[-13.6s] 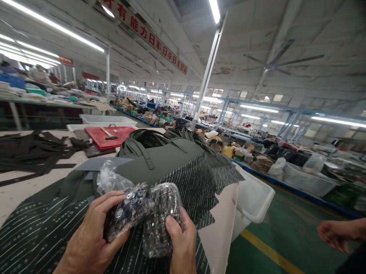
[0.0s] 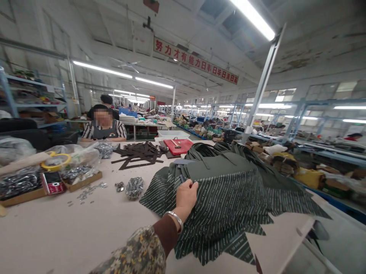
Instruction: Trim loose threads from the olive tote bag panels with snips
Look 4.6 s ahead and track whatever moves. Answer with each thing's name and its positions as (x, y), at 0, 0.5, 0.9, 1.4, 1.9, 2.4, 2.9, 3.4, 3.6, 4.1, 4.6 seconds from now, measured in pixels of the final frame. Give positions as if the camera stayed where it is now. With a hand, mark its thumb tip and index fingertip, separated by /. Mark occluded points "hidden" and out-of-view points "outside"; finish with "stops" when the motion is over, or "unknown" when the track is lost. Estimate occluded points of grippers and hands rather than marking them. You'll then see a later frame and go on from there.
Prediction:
olive tote panel with striped lining: (223, 190) (211, 195) (151, 272) outside outside outside outside outside outside outside outside
left hand: (197, 182)/(195, 188) (166, 181)/(162, 187) (87, 224)/(74, 242) unknown

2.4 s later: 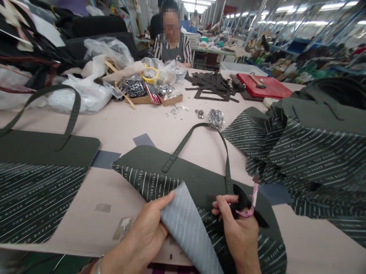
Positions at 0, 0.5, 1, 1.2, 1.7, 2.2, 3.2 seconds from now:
olive tote panel with striped lining: (197, 205) (194, 213) (198, 217) (199, 216) (197, 211) (196, 210) (195, 214)
pink thread snips with black cloth scrap: (244, 209) (223, 233) (204, 245) (235, 243) (241, 244) (241, 247) (239, 251)
left hand: (174, 194)/(179, 196) (171, 230)/(176, 223) (170, 208)/(177, 221) (172, 211)/(176, 219) (181, 201)/(181, 204) (181, 205)/(182, 210) (181, 207)/(180, 214)
right hand: (220, 197)/(219, 204) (203, 224)/(199, 226) outside (209, 241)/(205, 248) (210, 226)/(212, 230) (212, 228)/(213, 232) (205, 232)/(205, 233)

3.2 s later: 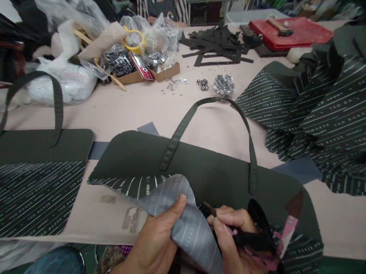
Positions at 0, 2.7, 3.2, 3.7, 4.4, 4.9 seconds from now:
olive tote panel with striped lining: (206, 198) hidden (59, 160) stops
olive tote panel with striped lining: (346, 91) outside outside (224, 210) (216, 186) (215, 183)
pink thread snips with black cloth scrap: (263, 245) (343, 82) outside hidden (276, 198) (270, 199)
right hand: (219, 221)/(218, 224) (351, 83)/outside outside unknown

